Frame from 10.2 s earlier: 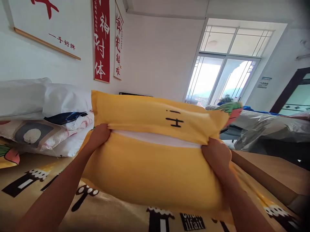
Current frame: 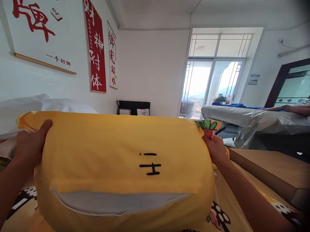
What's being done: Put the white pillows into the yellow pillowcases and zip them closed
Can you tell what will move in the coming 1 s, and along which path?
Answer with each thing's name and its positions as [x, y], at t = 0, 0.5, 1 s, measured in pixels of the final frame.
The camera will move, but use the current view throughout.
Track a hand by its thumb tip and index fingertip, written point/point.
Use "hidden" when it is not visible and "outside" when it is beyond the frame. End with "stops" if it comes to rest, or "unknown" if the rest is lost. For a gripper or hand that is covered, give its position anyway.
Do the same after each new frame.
white pillow in yellow pillowcase: [124, 174] [126, 195] [122, 191]
right hand: [196, 135]/[197, 140] [148, 166]/[147, 158] [156, 154]/[154, 150]

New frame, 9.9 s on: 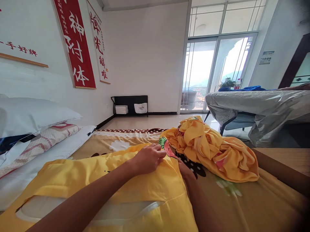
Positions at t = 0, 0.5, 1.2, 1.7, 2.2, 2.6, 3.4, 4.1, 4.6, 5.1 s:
white pillow in yellow pillowcase: [104, 200] [105, 199] [108, 199] [107, 200] [106, 198] [110, 199] [108, 200] outside outside outside
left hand: [162, 158]/[160, 161] [163, 154]/[158, 154] [162, 160]/[161, 165] [162, 173]/[159, 176] [147, 151]/[143, 153] [143, 149]/[140, 152] [111, 157]/[107, 163] [22, 165]/[14, 175] outside [13, 153]/[7, 164]

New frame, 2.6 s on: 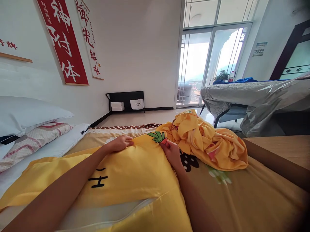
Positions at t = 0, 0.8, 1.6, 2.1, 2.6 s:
white pillow in yellow pillowcase: [102, 197] [98, 198] outside outside outside
left hand: [136, 145]/[133, 148] [103, 155]/[99, 161] outside outside outside
right hand: [160, 142]/[164, 150] [154, 153]/[162, 161] [174, 154]/[173, 145] [169, 152]/[173, 149] outside

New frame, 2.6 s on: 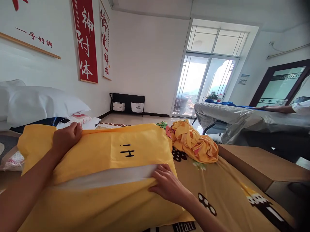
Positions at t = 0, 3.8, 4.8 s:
white pillow in yellow pillowcase: [99, 180] [101, 177] [111, 187]
left hand: [79, 126]/[75, 132] [157, 192]/[150, 203] [113, 156]/[111, 158]
right hand: [149, 190]/[153, 181] [193, 209]/[186, 191] [183, 177]/[185, 183]

